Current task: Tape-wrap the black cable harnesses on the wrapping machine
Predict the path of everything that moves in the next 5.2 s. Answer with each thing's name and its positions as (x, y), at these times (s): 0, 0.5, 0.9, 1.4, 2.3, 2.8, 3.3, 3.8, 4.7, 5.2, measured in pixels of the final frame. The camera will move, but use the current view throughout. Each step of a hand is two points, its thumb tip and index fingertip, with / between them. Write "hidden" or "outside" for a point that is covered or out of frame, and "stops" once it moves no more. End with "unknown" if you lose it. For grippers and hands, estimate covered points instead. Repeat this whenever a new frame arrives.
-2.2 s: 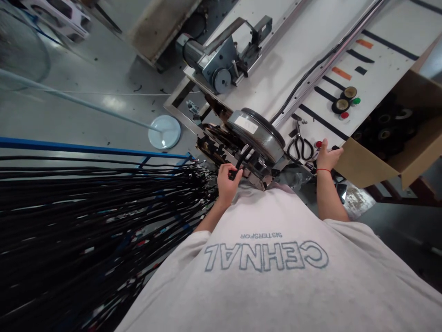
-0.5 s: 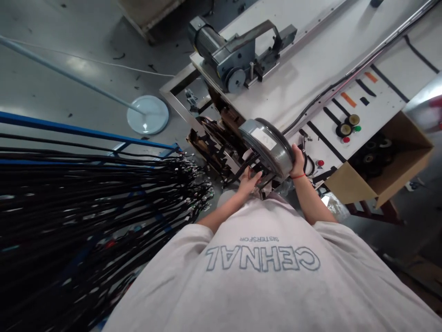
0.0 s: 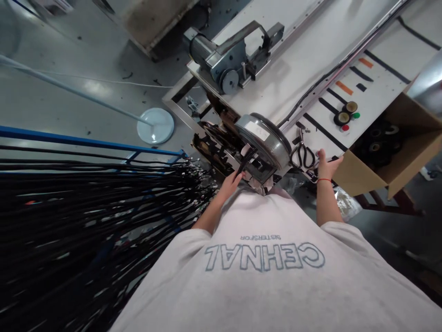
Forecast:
left hand: (241, 173)/(242, 175) (234, 177)/(234, 181) (242, 167)/(241, 170) (227, 187)/(223, 195) (236, 172)/(233, 178) (241, 168)/(239, 173) (234, 169)/(242, 179) (239, 163)/(242, 175) (243, 173)/(240, 174) (239, 174)/(237, 182)

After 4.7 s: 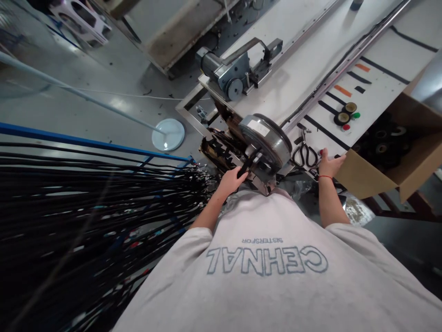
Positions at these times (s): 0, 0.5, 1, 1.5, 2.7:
black cable harness: (300, 105) (298, 107) (304, 106) (312, 102) (300, 95)
left hand: (247, 173)/(244, 175) (243, 174)/(241, 182) (253, 166)/(242, 172) (257, 158)/(251, 153) (236, 145)/(233, 155)
right hand: (324, 149)/(343, 155) (324, 149)/(344, 154) (310, 125)/(309, 125) (278, 123)/(278, 133) (305, 155)/(310, 157)

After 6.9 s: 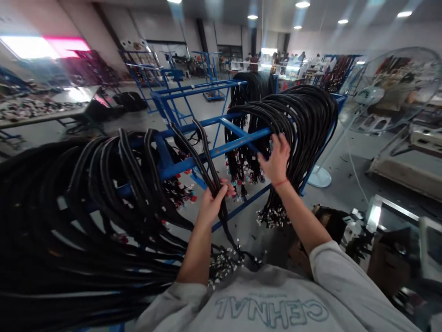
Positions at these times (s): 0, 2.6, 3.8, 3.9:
black cable harness: (215, 189) (384, 290) (366, 264) (375, 268)
left hand: (226, 184)/(225, 181) (381, 287)/(354, 291) (364, 262)/(355, 264) (372, 265)/(363, 267)
right hand: (258, 157)/(259, 151) outside (413, 315)/(403, 308) (407, 306)/(403, 304)

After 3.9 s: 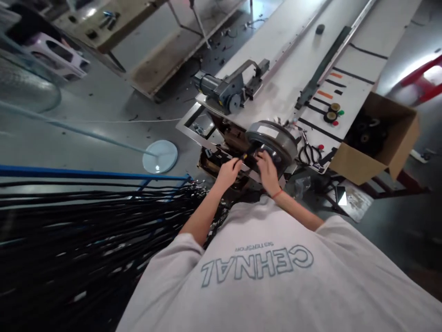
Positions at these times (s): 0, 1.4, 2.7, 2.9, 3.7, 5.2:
black cable harness: (242, 160) (251, 183) (267, 172) (267, 174) (267, 175) (265, 177)
left hand: (240, 160)/(243, 165) (250, 172)/(253, 174) (276, 173)/(271, 168) (275, 175)/(272, 169) (278, 173)/(278, 174) (279, 175)/(278, 178)
right hand: (262, 157)/(260, 152) (266, 171)/(266, 172) (288, 130)/(292, 146) (289, 130)/(291, 146) (289, 131)/(293, 146) (292, 133)/(298, 150)

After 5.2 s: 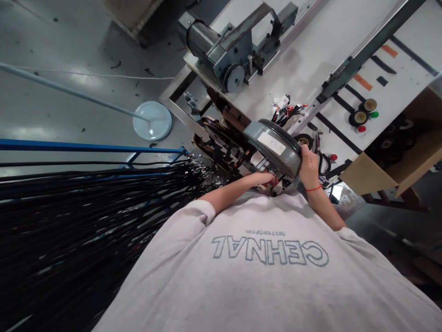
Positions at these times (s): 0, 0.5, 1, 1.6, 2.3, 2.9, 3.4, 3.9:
black cable harness: (262, 175) (263, 174) (263, 173) (262, 172) (251, 184) (252, 184) (249, 181) (259, 176)
black tape roll: (305, 142) (304, 143) (302, 144) (321, 162) (261, 185) (261, 186) (253, 190) (271, 181)
right hand: (305, 145)/(307, 162) (305, 143)/(307, 161) (303, 141)/(300, 149) (319, 174)/(317, 165) (265, 190)/(267, 182) (266, 189)/(269, 183) (263, 190)/(258, 183) (268, 182)/(269, 178)

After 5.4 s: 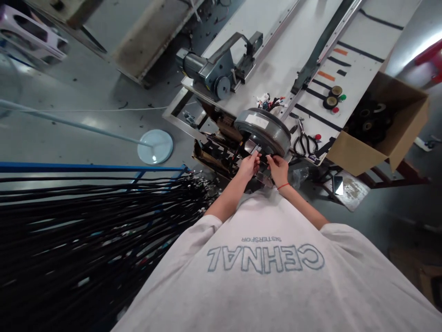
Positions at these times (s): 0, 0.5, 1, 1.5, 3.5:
left hand: (259, 150)/(260, 156) (253, 151)/(260, 154) (254, 149)/(258, 159) (257, 159)/(253, 160) (255, 162)/(252, 165)
right hand: (267, 155)/(268, 162) (249, 155)/(247, 149) (223, 193)/(215, 194) (258, 167)/(250, 152) (249, 156)/(246, 155)

